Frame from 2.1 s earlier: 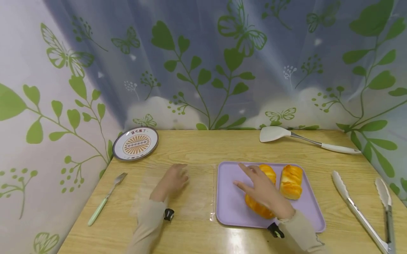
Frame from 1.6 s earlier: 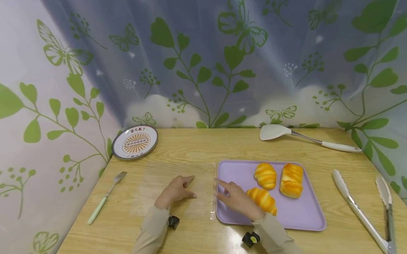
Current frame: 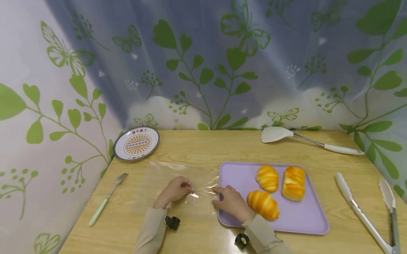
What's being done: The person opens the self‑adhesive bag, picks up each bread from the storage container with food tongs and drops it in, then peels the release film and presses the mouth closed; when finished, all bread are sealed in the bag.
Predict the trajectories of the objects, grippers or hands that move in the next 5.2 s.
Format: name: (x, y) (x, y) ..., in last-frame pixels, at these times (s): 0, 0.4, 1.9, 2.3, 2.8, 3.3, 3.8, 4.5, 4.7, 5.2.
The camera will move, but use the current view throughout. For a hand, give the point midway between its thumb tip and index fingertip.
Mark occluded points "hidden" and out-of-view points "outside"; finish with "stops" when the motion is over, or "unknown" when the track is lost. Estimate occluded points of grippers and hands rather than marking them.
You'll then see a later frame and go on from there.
clear plastic self-adhesive bag: (179, 190) (180, 188) (180, 186) (180, 186) (180, 186) (180, 186) (180, 186) (180, 184) (180, 183) (178, 181)
rectangular bread roll: (294, 183) (294, 183) (294, 183) (294, 183) (294, 183) (294, 183) (293, 182) (259, 170) (234, 174) (210, 179)
white-tipped metal food tongs: (375, 215) (375, 215) (375, 215) (363, 211) (349, 207) (337, 203) (328, 199) (294, 188) (269, 187) (242, 184)
left hand: (195, 186) (186, 173) (186, 169) stops
right hand: (212, 192) (212, 192) (343, 191) unknown

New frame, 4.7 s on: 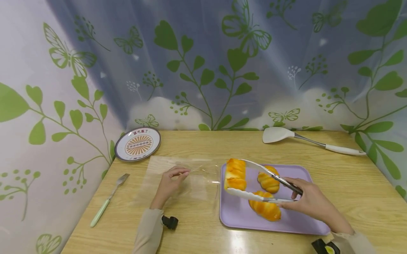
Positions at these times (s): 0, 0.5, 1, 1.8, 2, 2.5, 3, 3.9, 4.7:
rectangular bread roll: (235, 175) (211, 179) (209, 177) (192, 178) (190, 182) (185, 181) (180, 178) (163, 179) (163, 178)
white-tipped metal food tongs: (270, 188) (244, 185) (239, 181) (220, 183) (217, 185) (211, 183) (204, 184) (194, 185) (195, 183)
right hand: (276, 188) (249, 183) (246, 180) (227, 182) (226, 183) (221, 181) (212, 182) (204, 181) (200, 182)

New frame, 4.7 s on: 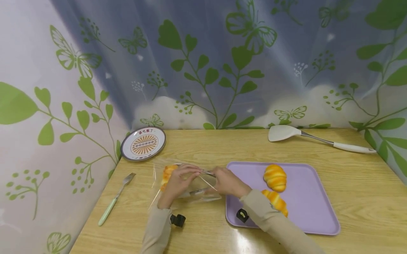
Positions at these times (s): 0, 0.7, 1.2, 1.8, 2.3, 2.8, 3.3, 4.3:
clear plastic self-adhesive bag: (186, 183) (188, 181) (191, 182) (193, 181) (193, 181) (194, 179) stops
rectangular bread roll: (169, 177) (172, 175) (176, 174) (179, 173) (180, 173) (182, 176) (181, 174) (180, 170)
white-tipped metal food tongs: (200, 182) (207, 179) (213, 179) (218, 179) (221, 180) (233, 177) (231, 179) (231, 181)
right hand: (205, 181) (213, 177) (221, 176) (225, 176) (229, 175) (241, 175) (239, 179) (242, 179)

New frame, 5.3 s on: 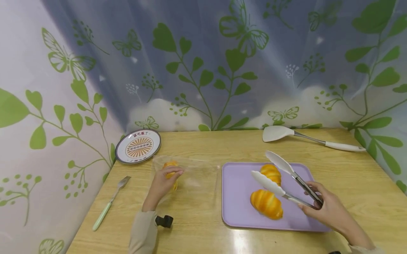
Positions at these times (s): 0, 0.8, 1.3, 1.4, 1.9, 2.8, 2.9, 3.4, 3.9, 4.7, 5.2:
small croissant: (271, 176) (271, 176) (271, 176) (271, 176) (269, 177) (211, 182) (206, 182) (189, 178) stops
white-tipped metal food tongs: (292, 188) (309, 189) (312, 191) (311, 191) (308, 191) (245, 188) (239, 187) (215, 184) (216, 185) (274, 193) (309, 214)
right hand: (296, 191) (312, 192) (315, 191) (314, 191) (310, 191) (251, 188) (245, 187) (220, 189) (223, 187) (278, 195) (318, 213)

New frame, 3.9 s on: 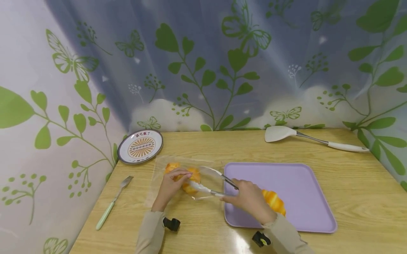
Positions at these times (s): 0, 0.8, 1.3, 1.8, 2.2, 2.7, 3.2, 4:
large croissant: (273, 202) (273, 202) (273, 202) (254, 192) (236, 179) (210, 177) (198, 179) (196, 179)
white-tipped metal food tongs: (218, 185) (276, 193) (313, 214) (292, 201) (274, 191) (242, 185) (227, 184) (280, 181)
right hand: (225, 187) (280, 195) (321, 213) (297, 204) (278, 193) (246, 186) (232, 187) (283, 184)

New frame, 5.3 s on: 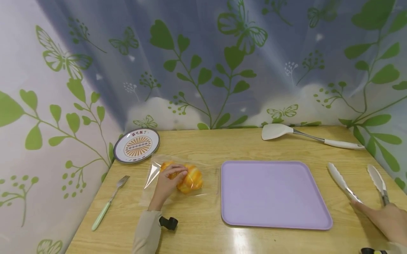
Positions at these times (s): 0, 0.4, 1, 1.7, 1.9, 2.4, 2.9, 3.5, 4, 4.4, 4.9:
clear plastic self-adhesive bag: (183, 181) (183, 181) (185, 183) (184, 182) (184, 181) (192, 175) (195, 155) (197, 158) (198, 162) stops
rectangular bread roll: (167, 168) (168, 169) (167, 177) (167, 177) (167, 177) (179, 176) (189, 167) (191, 174) (194, 183) (195, 183) (196, 186)
small croissant: (185, 183) (186, 183) (189, 180) (189, 180) (189, 180) (192, 179) (192, 159) (193, 167) (195, 172) stops
large croissant: (193, 178) (193, 178) (207, 171) (207, 171) (207, 171) (203, 166) (201, 151) (201, 158) stops
left hand: (188, 169) (189, 166) (200, 146) (211, 155) (212, 158) (203, 143) (167, 132) (166, 142) (164, 143) (173, 148) (165, 148)
right hand: (362, 206) (341, 186) (233, 187) (205, 189) (204, 187) (212, 178) (217, 145) (220, 137) (219, 140) (215, 143) (216, 144)

